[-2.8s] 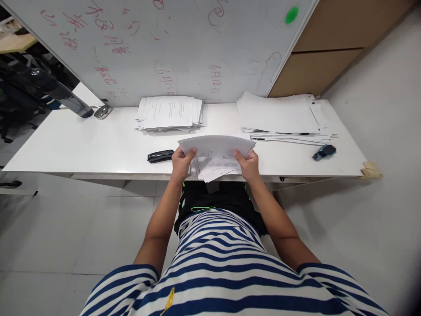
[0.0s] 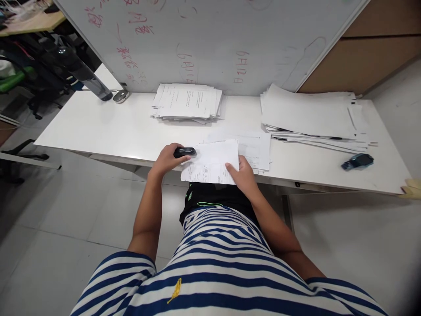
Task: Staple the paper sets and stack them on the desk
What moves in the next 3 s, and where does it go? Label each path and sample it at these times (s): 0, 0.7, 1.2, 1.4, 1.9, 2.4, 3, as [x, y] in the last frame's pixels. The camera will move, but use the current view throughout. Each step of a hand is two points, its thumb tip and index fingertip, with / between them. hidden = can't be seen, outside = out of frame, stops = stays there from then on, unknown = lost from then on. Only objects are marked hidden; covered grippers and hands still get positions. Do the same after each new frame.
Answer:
set of white paper sheets: [212, 162] [214, 159] [213, 160] [213, 160] [211, 161] [212, 160] [222, 157]
left hand: [187, 157]/[183, 149] [198, 135]/[190, 128] [195, 134]/[190, 128] [193, 132]/[190, 129] [192, 131]/[189, 131] [187, 127]/[189, 130] [194, 150]/[187, 147]
right hand: [226, 162]/[229, 158] [231, 156]/[243, 164] [231, 157]/[242, 165] [231, 158]/[242, 165] [231, 158]/[242, 166] [230, 158]/[237, 165] [244, 155]/[249, 161]

